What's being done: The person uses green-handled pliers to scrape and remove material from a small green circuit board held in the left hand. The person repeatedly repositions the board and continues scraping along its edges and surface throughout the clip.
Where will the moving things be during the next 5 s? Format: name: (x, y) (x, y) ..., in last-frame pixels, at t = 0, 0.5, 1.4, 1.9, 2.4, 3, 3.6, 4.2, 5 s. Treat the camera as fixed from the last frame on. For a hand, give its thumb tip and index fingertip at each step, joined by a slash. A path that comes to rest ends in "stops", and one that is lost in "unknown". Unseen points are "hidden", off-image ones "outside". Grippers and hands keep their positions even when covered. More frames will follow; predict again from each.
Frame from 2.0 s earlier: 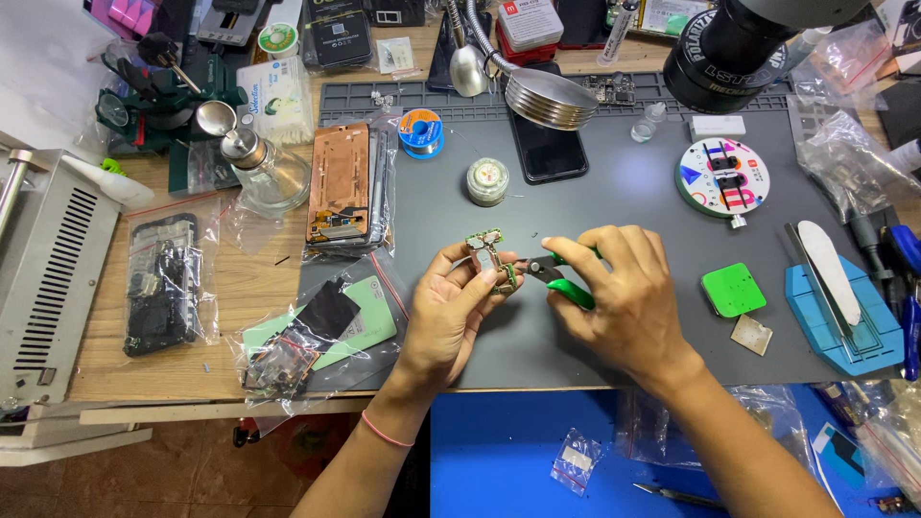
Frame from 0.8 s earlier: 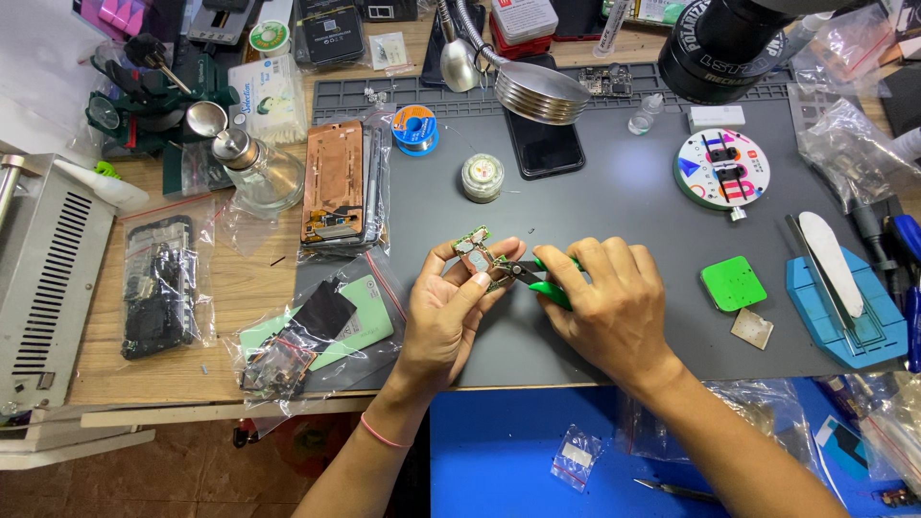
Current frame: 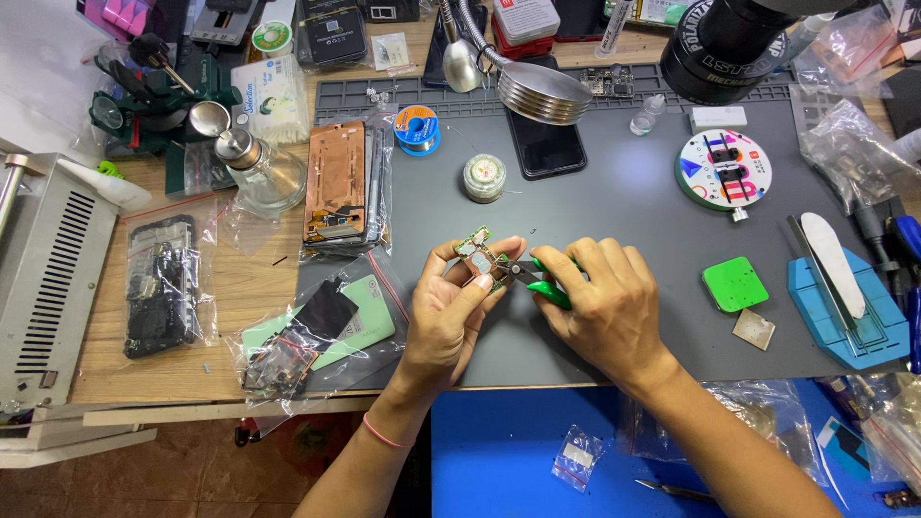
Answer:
left hand: (491, 277)/(478, 242) (490, 277)/(474, 245) (492, 269)/(468, 247) (491, 268)/(464, 241) (490, 273)/(468, 238) (490, 271)/(476, 234) (495, 274)/(482, 230) (496, 275)/(479, 229) (473, 264)/(469, 236)
right hand: (548, 272)/(542, 259) (541, 274)/(539, 260) (545, 273)/(541, 265) (559, 272)/(558, 254) (550, 267)/(550, 252) (552, 264)/(551, 252) (549, 264)/(548, 253) (541, 266)/(544, 256) (528, 286)/(522, 256)

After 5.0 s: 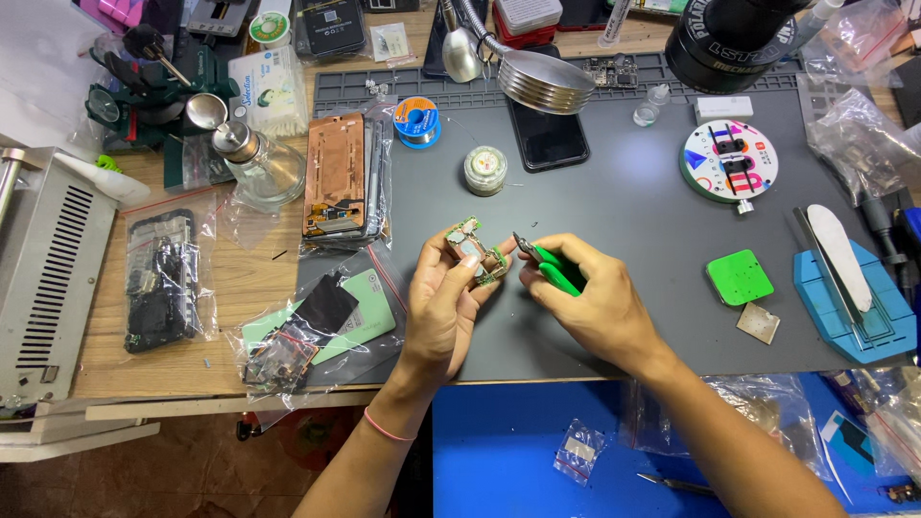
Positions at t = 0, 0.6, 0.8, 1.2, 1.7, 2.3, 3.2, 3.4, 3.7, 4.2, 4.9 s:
small green circuit board: (476, 252) (507, 254) (518, 276) (509, 263) stops
green-handled pliers: (551, 268) (573, 230) (572, 230) (561, 245) (543, 265) stops
left hand: (475, 258)/(471, 231) (449, 242)/(505, 250) (474, 253)/(517, 264) (493, 264)/(509, 234) (493, 262)/(493, 233) (498, 265)/(497, 236) stops
right hand: (531, 281)/(525, 251) (546, 245)/(539, 219) (543, 242)/(535, 217) (549, 260)/(543, 221) (529, 261)/(534, 241) (536, 262)/(537, 249) (527, 264)/(540, 252) (528, 266)/(536, 250) (524, 264)/(539, 251) (529, 266)/(539, 254) (533, 266)/(541, 257)

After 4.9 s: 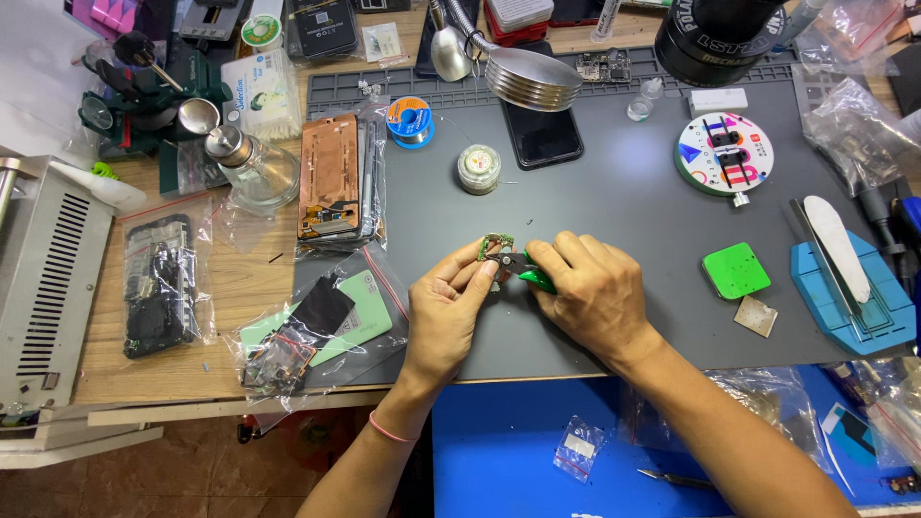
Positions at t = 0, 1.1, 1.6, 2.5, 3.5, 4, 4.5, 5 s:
small green circuit board: (497, 262) (498, 263) (498, 262) (492, 261) (494, 263) (508, 269) (489, 240) (490, 240)
green-handled pliers: (535, 269) (537, 267) (536, 267) (585, 243) (536, 296) (555, 255) (543, 277) (538, 273)
left hand: (495, 263)/(493, 235) (496, 264)/(496, 235) (498, 265)/(496, 234) (478, 257)/(490, 232) (434, 249)/(474, 221) (487, 262)/(510, 245) (458, 250)/(478, 220) (462, 255)/(481, 221)
right hand: (528, 263)/(536, 254) (530, 256)/(534, 247) (534, 256)/(533, 246) (577, 248)/(577, 233) (531, 275)/(517, 260) (533, 259)/(522, 232) (526, 278)/(535, 252) (518, 272)/(530, 251)

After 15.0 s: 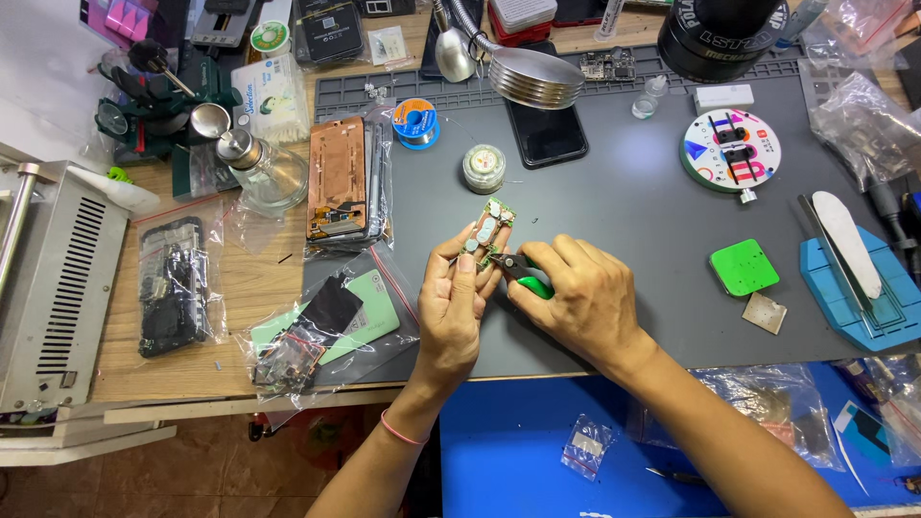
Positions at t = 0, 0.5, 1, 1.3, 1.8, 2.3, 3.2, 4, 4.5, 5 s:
small green circuit board: (488, 235) (486, 235) (483, 237) (479, 236) (477, 235) (493, 239) (511, 259) (494, 252) stops
green-handled pliers: (535, 278) (536, 278) (533, 281) (531, 281) (527, 280) (603, 251) (571, 267) (561, 270) (531, 270) (530, 271)
left hand: (467, 258)/(477, 223) (486, 263)/(481, 227) (485, 263)/(478, 229) (483, 263)/(474, 231) (480, 261)/(472, 229) (474, 260)/(487, 220) (503, 275)/(490, 217) (480, 253)/(493, 220) (485, 254)/(498, 221) (490, 254)/(499, 222)
right hand: (510, 278)/(526, 256) (511, 278)/(527, 257) (507, 282)/(523, 259) (505, 280)/(521, 259) (502, 280)/(521, 257) (563, 245)/(571, 230) (536, 264)/(529, 251) (541, 288)/(544, 235) (515, 277)/(522, 238) (513, 274)/(521, 244)

